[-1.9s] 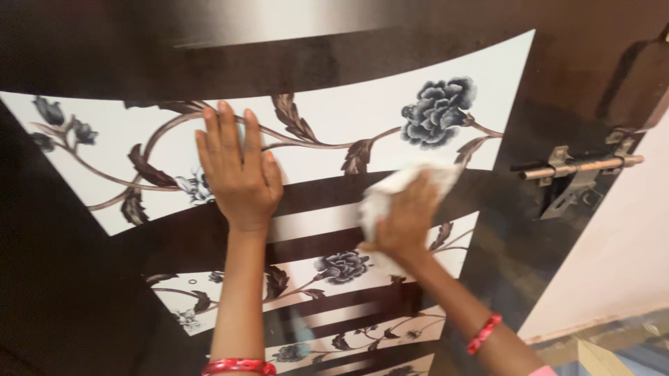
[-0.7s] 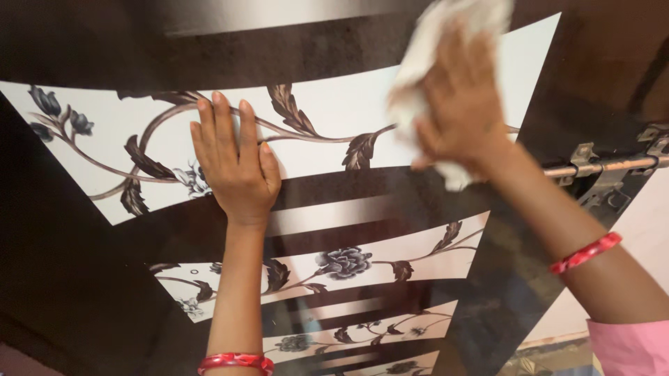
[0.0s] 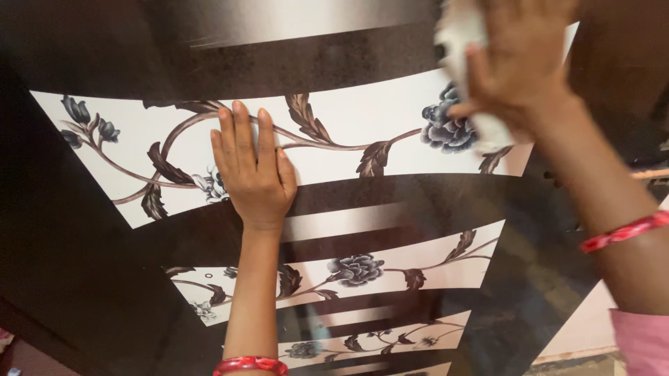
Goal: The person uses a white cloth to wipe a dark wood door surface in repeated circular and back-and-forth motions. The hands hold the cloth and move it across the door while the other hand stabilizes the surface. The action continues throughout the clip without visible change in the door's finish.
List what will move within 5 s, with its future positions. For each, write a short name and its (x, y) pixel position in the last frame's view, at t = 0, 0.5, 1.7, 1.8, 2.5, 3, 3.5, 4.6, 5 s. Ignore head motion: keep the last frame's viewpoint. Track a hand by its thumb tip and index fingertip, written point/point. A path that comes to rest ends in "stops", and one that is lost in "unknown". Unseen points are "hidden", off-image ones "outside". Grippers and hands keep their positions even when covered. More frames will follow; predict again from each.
white cloth: (476, 63) (447, 169) (454, 55) (378, 70) (484, 78) (329, 153) (434, 75) (281, 130) (363, 89)
left hand: (275, 149)/(262, 110) (276, 149)/(262, 111) (278, 150)/(266, 111) (277, 150)/(265, 111) (280, 148)/(268, 110) (286, 157)/(250, 119) (278, 152)/(259, 114) (289, 137)/(283, 93) (418, 89)/(409, 24)
right hand: (468, 60)/outside (444, 215)/(420, 169) (438, 46)/outside (370, 96)/(359, 30) (466, 81)/(480, 46) (323, 189)/(292, 152) (423, 31)/outside (412, 84)/(415, 15) (432, 82)/(430, 8)

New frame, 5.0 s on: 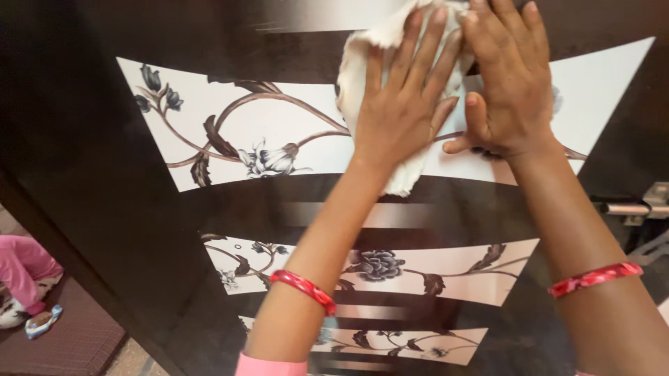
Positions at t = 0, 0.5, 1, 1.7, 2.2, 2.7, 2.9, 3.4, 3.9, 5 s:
white cloth: (397, 89) (181, 90) (375, 113) (214, 112) (416, 145) (190, 93) (187, 120) (404, 144) (224, 89) (302, 166)
left hand: (453, 95)/(452, 29) (210, 58)/(153, 25) (414, 136)/(421, 84) (242, 97)/(192, 63) (452, 167)/(478, 120) (226, 81)/(176, 42) (213, 102)/(162, 77) (447, 161)/(460, 114) (266, 87)/(234, 37) (342, 170)/(331, 131)
right hand: (465, 87)/(473, 15) (468, 85)/(473, 18) (486, 88)/(485, 20) (494, 83)/(483, 35) (511, 80)/(510, 20) (503, 65)/(502, 25) (491, 72)/(497, 24) (481, 87)/(497, 25) (483, 88)/(507, 23) (489, 97)/(487, 42)

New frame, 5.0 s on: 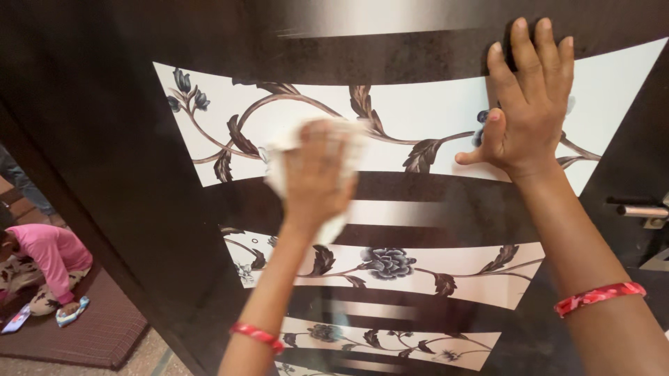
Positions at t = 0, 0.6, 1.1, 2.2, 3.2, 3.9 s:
white cloth: (314, 167) (312, 184) (403, 204) (386, 163) (390, 125) (201, 47)
left hand: (352, 171)/(341, 134) (352, 179)/(327, 147) (426, 221)/(438, 186) (411, 181)/(427, 140) (422, 142)/(426, 94) (242, 32)/outside

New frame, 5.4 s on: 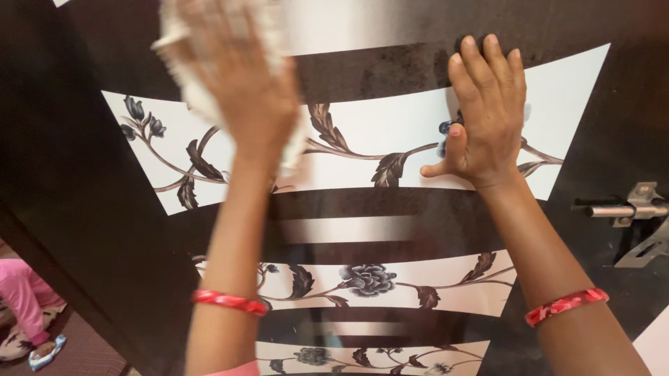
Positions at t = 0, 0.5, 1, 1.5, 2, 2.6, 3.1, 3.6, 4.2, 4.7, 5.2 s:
white cloth: (232, 68) (406, 94) (168, 87) (279, 69) (381, 67) (159, 125) (381, 111) (241, 105) (229, 133) (334, 143) (161, 151)
left hand: (281, 60)/(241, 14) (443, 127)/(470, 66) (203, 64)/(147, 24) (330, 56)/(289, 5) (424, 80)/(425, 13) (184, 106)/(126, 89) (424, 120)/(415, 63) (285, 98)/(244, 58) (261, 120)/(212, 97) (369, 153)/(368, 109) (196, 141)/(142, 115)
right hand: (453, 119)/(455, 56) (457, 127)/(486, 53) (447, 124)/(465, 53) (443, 123)/(466, 51) (449, 124)/(469, 54) (446, 124)/(457, 58) (454, 120)/(456, 62) (453, 114)/(449, 71) (437, 110)/(440, 57) (433, 116)/(441, 57) (432, 117)/(440, 56)

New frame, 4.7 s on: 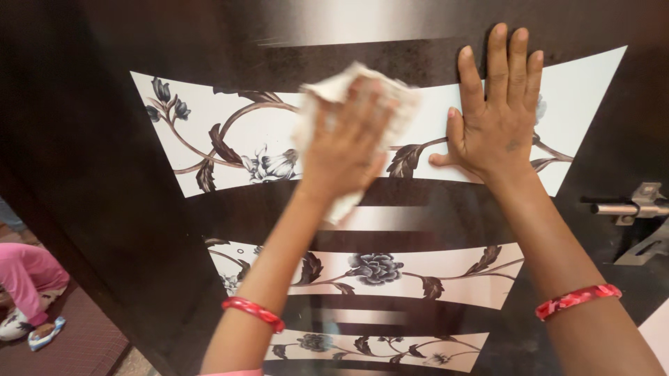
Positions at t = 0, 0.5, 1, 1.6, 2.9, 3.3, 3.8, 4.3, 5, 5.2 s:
white cloth: (353, 131) (182, 131) (393, 154) (184, 101) (245, 65) (176, 106) (402, 98) (204, 96) (364, 109) (411, 113)
left hand: (387, 142)/(390, 97) (216, 123)/(166, 94) (426, 164)/(435, 116) (221, 91)/(175, 53) (293, 35)/outside (199, 74)/(143, 55) (442, 110)/(445, 50) (239, 79)/(194, 39) (407, 108)/(391, 63) (452, 125)/(457, 71)
right hand: (454, 107)/(467, 47) (453, 108)/(466, 47) (451, 107)/(467, 46) (454, 110)/(471, 48) (458, 112)/(464, 58) (464, 110)/(465, 58) (465, 111)/(466, 61) (466, 113)/(464, 62) (469, 116)/(471, 61) (467, 116)/(485, 58)

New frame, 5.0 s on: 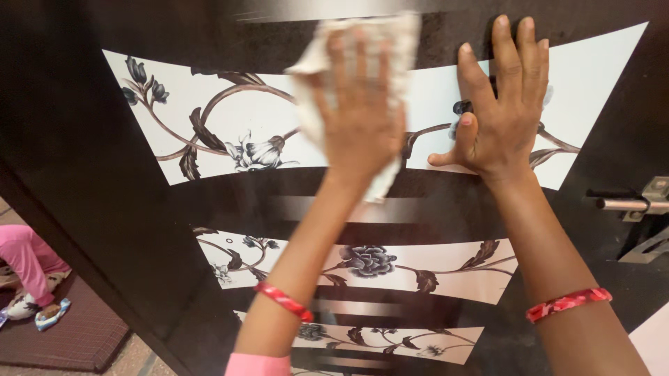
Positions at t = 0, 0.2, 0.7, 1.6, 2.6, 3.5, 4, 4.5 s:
white cloth: (355, 96) (405, 101) (213, 111) (380, 134) (426, 107) (365, 104) (534, 90) (298, 87)
left hand: (401, 96)/(383, 46) (448, 114)/(454, 56) (251, 106)/(214, 64) (423, 143)/(411, 91) (324, 105)/(290, 59) (311, 118)/(287, 73) (312, 119)/(291, 76) (304, 128)/(269, 81)
right hand: (464, 105)/(469, 45) (462, 105)/(483, 42) (466, 100)/(474, 53) (462, 107)/(475, 51) (448, 103)/(451, 68) (347, 125)/(339, 69) (505, 78)/(556, 14) (277, 144)/(254, 79)

